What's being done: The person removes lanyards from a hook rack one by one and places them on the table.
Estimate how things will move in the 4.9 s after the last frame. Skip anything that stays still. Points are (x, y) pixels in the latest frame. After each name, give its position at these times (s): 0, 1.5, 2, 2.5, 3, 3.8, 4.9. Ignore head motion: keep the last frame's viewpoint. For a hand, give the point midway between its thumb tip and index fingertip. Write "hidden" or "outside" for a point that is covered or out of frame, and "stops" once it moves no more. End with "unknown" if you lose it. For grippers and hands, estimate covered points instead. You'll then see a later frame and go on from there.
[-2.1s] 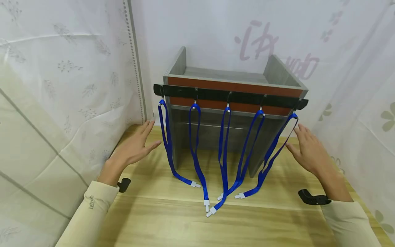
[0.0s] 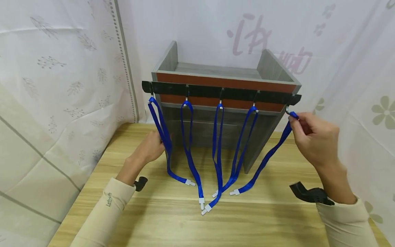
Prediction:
blue lanyard: (269, 155) (334, 132) (324, 132) (320, 141) (316, 161) (296, 159) (289, 169)
right hand: (290, 118) (378, 86) (364, 95) (363, 111) (343, 133) (305, 134) (302, 165)

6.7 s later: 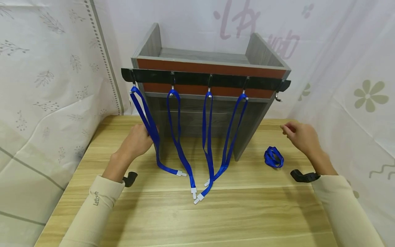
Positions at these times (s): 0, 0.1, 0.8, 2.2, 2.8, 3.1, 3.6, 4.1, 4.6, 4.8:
blue lanyard: (230, 142) (230, 142) (230, 142) (241, 139) (298, 125) (307, 128) (311, 145) (299, 158) (278, 154) (271, 156)
right hand: (280, 128) (280, 122) (242, 110) (270, 93) (328, 79) (343, 86) (356, 102) (326, 120) (295, 122) (286, 127)

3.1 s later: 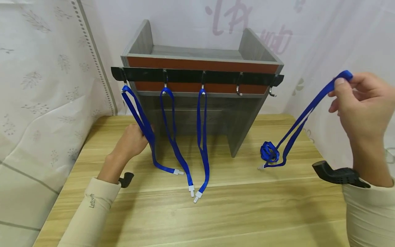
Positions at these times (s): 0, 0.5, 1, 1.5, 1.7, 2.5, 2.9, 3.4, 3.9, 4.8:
blue lanyard: (301, 122) (305, 139) (294, 152) (274, 149) (267, 150) (273, 170) (276, 176) (270, 171) (268, 172) (264, 172)
right hand: (335, 80) (348, 95) (319, 114) (289, 116) (281, 122) (285, 150) (285, 158) (275, 157) (264, 163) (262, 176)

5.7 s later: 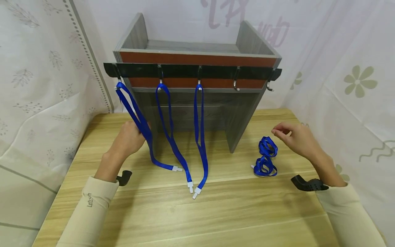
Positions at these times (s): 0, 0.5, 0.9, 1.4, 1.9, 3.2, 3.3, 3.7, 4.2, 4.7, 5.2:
blue lanyard: (201, 143) (201, 143) (201, 143) (200, 143) (209, 137) (248, 122) (245, 124) (250, 147) (250, 169) (238, 171) (230, 169)
right hand: (270, 133) (247, 120) (214, 113) (195, 100) (217, 91) (268, 83) (263, 91) (268, 125) (265, 136) (240, 138) (224, 153)

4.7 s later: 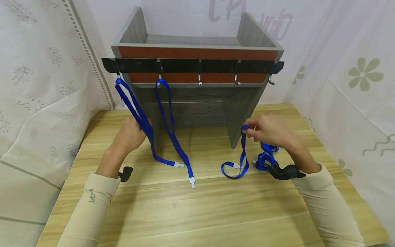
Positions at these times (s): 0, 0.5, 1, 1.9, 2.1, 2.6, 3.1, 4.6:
blue lanyard: (239, 166) (232, 165) (231, 168) (229, 169) (228, 169) (229, 168) (229, 171) (229, 171)
right hand: (241, 134) (225, 149) (233, 168) (231, 167) (229, 168) (230, 165) (231, 155) (166, 104)

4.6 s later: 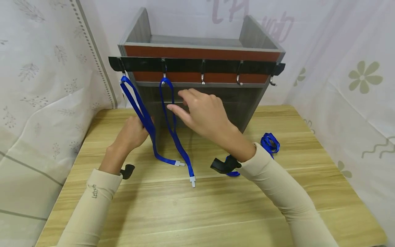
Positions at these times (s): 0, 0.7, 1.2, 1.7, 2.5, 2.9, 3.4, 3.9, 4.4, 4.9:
blue lanyard: (173, 132) (179, 134) (202, 124) (222, 101) (215, 129) (219, 147) (214, 150) (204, 155) (205, 165) (209, 167)
right hand: (170, 103) (167, 95) (199, 84) (229, 63) (222, 99) (222, 110) (207, 115) (190, 128) (201, 156) (217, 157)

